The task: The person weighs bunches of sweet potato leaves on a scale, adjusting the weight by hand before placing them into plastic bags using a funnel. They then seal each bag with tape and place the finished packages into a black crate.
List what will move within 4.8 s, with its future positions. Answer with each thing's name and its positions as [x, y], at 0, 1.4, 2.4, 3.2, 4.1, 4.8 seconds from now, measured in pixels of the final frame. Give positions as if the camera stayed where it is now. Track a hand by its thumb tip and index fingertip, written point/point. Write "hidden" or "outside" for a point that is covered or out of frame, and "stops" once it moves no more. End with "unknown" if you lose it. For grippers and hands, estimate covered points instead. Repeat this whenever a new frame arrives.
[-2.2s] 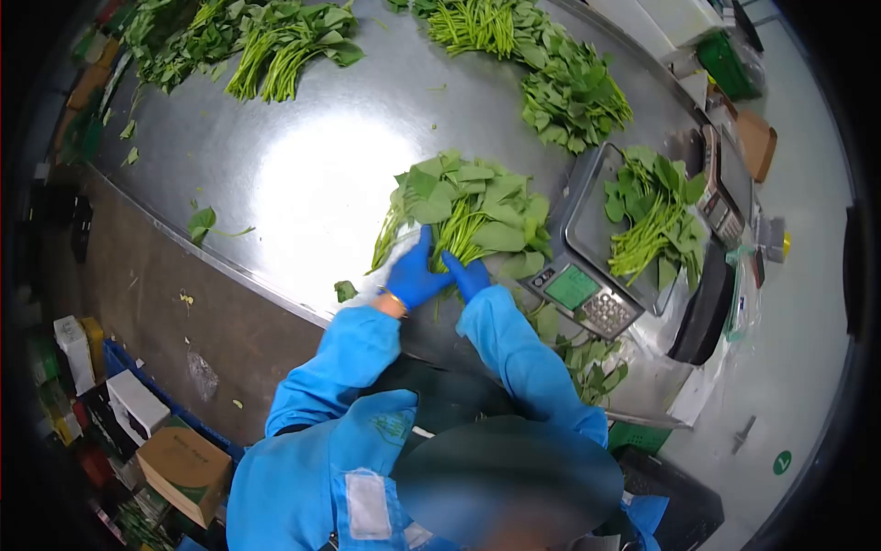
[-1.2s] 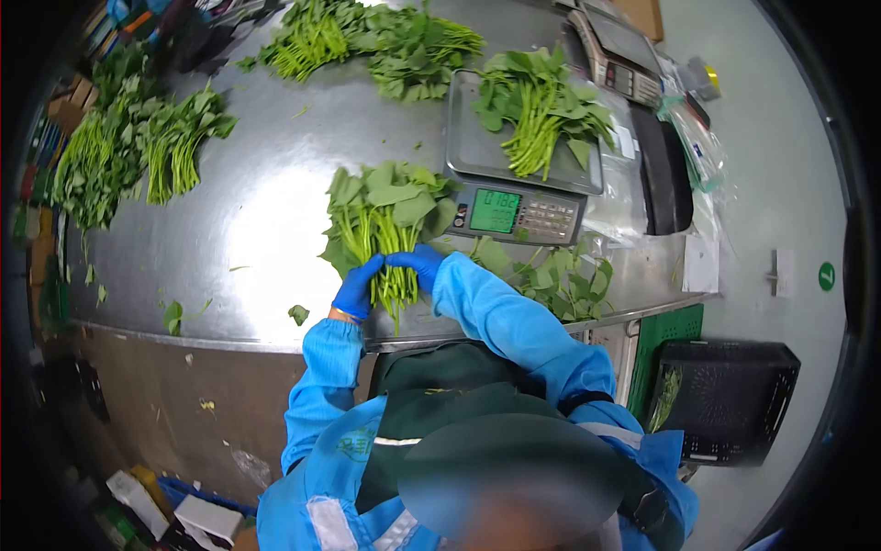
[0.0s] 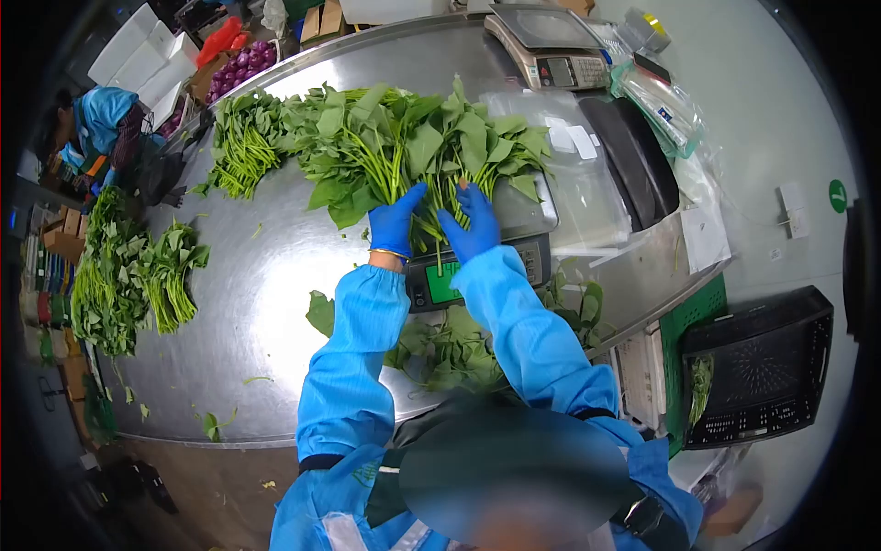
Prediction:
large bunch of sweet potato leaves: [475, 154] [452, 167] stops
small bunch of sweet potato leaves: [369, 158] [330, 334] [323, 341] stops
leafy sweet potato sprig: hidden [437, 253] [352, 318] [408, 269] [466, 167] hidden
left hand: [413, 188]/[410, 186] [333, 363]/[332, 370] [343, 395]/[341, 387] [383, 319]/[389, 304] [412, 333]/[416, 323] [452, 324]/[444, 311]
right hand: [440, 214]/[464, 186] [440, 277]/[434, 279] [361, 353]/[363, 347] [422, 317]/[416, 308] [479, 206]/[486, 188] [649, 204]/[656, 197]

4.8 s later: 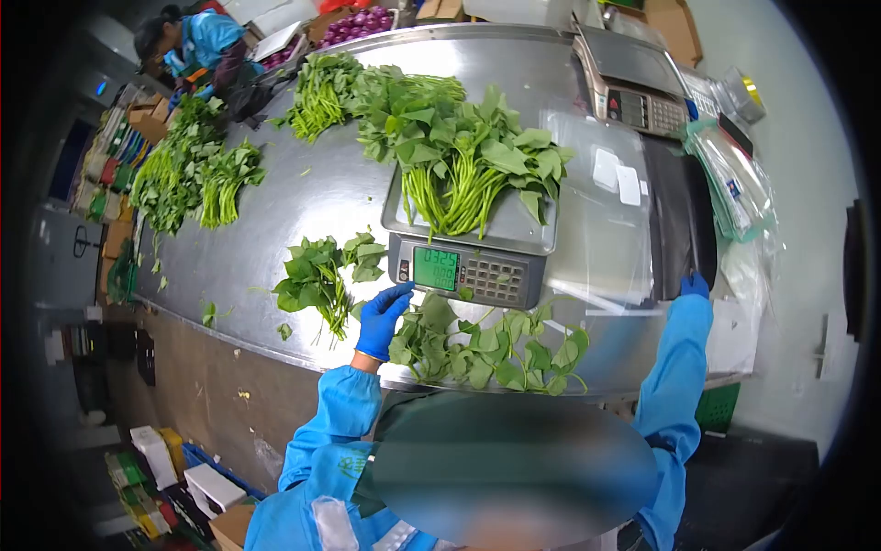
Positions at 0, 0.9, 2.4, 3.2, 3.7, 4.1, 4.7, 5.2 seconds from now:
large bunch of sweet potato leaves: [471, 165] [468, 158] [467, 166] [470, 156] [509, 157] [661, 257] [654, 259] [657, 266]
black funnel sheet: [680, 220] [638, 277] stops
left hand: [406, 301]/[407, 288] [439, 209]/[441, 196] [358, 254]/[360, 236] [451, 159]/[447, 138] [496, 179]/[500, 168] [635, 269]/[643, 262] [626, 271]/[620, 248] [629, 280]/[622, 246]
right hand: [683, 277]/[695, 272] [467, 211]/[485, 206] [531, 236]/[535, 229] [470, 169]/[475, 160] [503, 188]/[513, 178] [600, 289]/[632, 265] [632, 314]/[652, 289] [680, 320]/[679, 305]

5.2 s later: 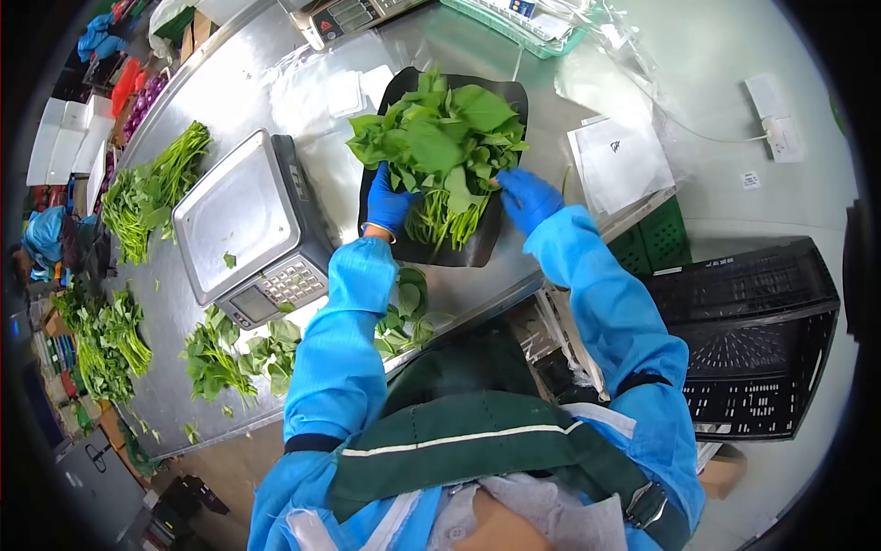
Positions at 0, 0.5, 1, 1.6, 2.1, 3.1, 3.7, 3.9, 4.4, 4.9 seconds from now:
left hand: [423, 189]/[397, 159] [427, 189]/[407, 158] [426, 185]/[405, 157] [421, 188]/[403, 164] [403, 172]/[388, 161] [432, 195]/[412, 164] [428, 194]/[415, 167] [428, 195]/[414, 167] [428, 200]/[405, 169] [474, 226]/[473, 205]
right hand: [505, 197]/[493, 182] [444, 257]/[438, 241] [458, 288]/[452, 272] [437, 217]/[434, 198] [454, 209]/[447, 194] [454, 226]/[452, 217] [441, 237]/[444, 224] [453, 242]/[455, 235] [545, 192]/[553, 166] [527, 142]/[526, 134]

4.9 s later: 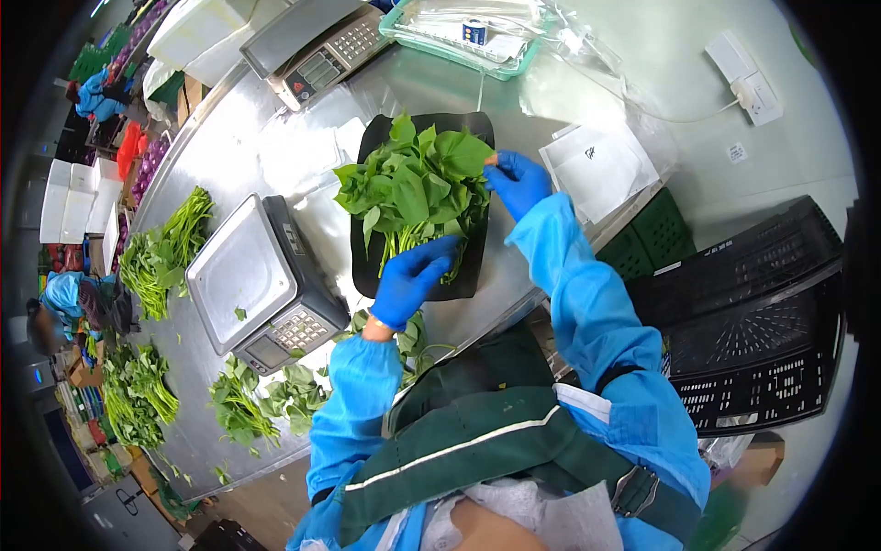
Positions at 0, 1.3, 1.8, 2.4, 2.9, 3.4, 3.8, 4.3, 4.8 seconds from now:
large bunch of sweet potato leaves: [416, 193] [417, 197] [416, 193] [428, 182] [454, 223] [424, 249] [472, 272] [545, 299] [520, 297]
black funnel sheet: [420, 209] [420, 209] [420, 209] [436, 215] [427, 226] [433, 254] [444, 272] [508, 300] [483, 307]
clear plastic bag: hidden hidden hidden hidden [340, 179] [340, 179] [340, 179] [366, 198] [381, 195]
single leaf with long stalk: [471, 153] [569, 273] stops
left hand: [444, 261]/[443, 241] [399, 247]/[397, 239] [418, 261]/[411, 256] [405, 222]/[391, 213] [438, 264]/[425, 230] [433, 306]/[434, 300] [444, 282]/[447, 290] [419, 248]/[412, 233] [401, 227]/[400, 222]
right hand: [486, 171]/[485, 163] [466, 251]/[464, 246] [471, 243]/[447, 230] [467, 241]/[455, 234] [422, 227]/[409, 194] [454, 240]/[419, 187] [485, 286]/[461, 240] [519, 353]/[537, 303] [499, 348]/[513, 297]

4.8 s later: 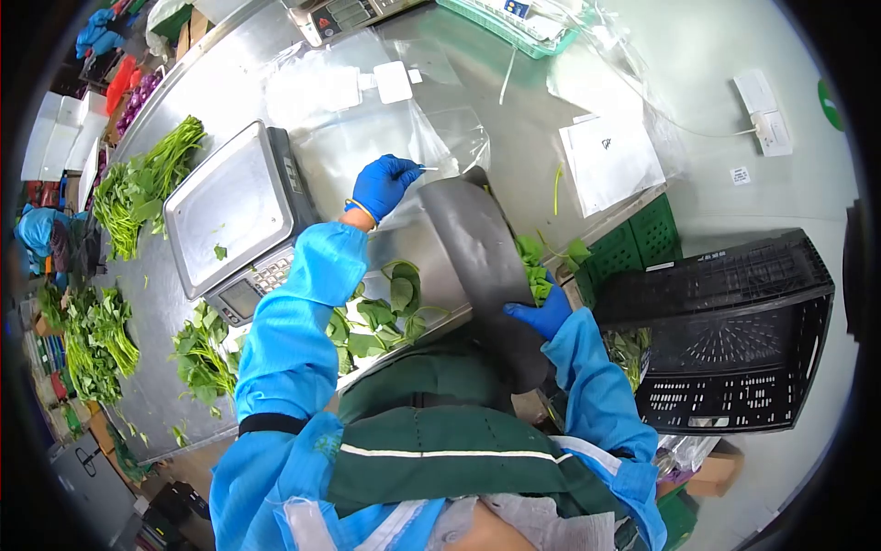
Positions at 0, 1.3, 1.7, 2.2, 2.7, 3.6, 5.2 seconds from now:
large bunch of sweet potato leaves: [531, 266] [503, 255] [461, 245] [440, 234] [442, 233] [434, 240] [474, 236]
black funnel sheet: [486, 273] [456, 258] [437, 247] [442, 260] [443, 264] [436, 330] [767, 42]
clear plastic bag: [406, 138] [396, 138] [417, 141] [436, 189] [443, 200] [445, 259] [479, 276]
left hand: [417, 176]/[417, 171] [387, 195]/[339, 178] [437, 245]/[418, 215] [410, 257]/[387, 235] [414, 265]/[403, 241] [360, 275]/[338, 218] [440, 299]/[438, 267]
right hand: [506, 315]/[522, 265] [484, 298]/[506, 248] [463, 255]/[493, 214] [485, 261]/[485, 254] [491, 269]/[494, 251] [535, 280]/[533, 276] unknown

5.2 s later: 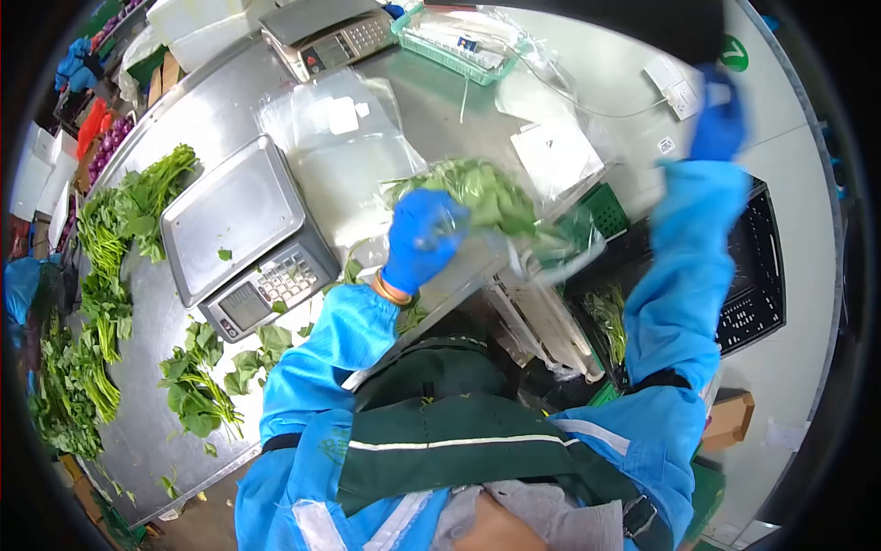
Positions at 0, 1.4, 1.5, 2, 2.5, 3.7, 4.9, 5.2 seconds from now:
large bunch of sweet potato leaves: [468, 197] [443, 249] [449, 247] [450, 258] [448, 262] [452, 262] [446, 268] [445, 268]
black funnel sheet: [640, 21] [436, 126] stops
clear plastic bag: [482, 214] [459, 266] [463, 266] [463, 276] [458, 279] [461, 279] [446, 270] [445, 270]
left hand: [454, 238]/[451, 209] [446, 346]/[450, 346] [451, 349]/[456, 348] [451, 355]/[454, 353] [437, 359]/[443, 357] [433, 355]/[427, 334] [385, 318]/[395, 324] [382, 328]/[392, 325]
right hand: [703, 86]/[711, 68] [537, 295]/[539, 286] [540, 295]/[545, 281] [474, 366]/[469, 353] [536, 368]/[536, 361] [542, 329]/[539, 305] [501, 274]/[499, 271] [529, 295]/[516, 276]

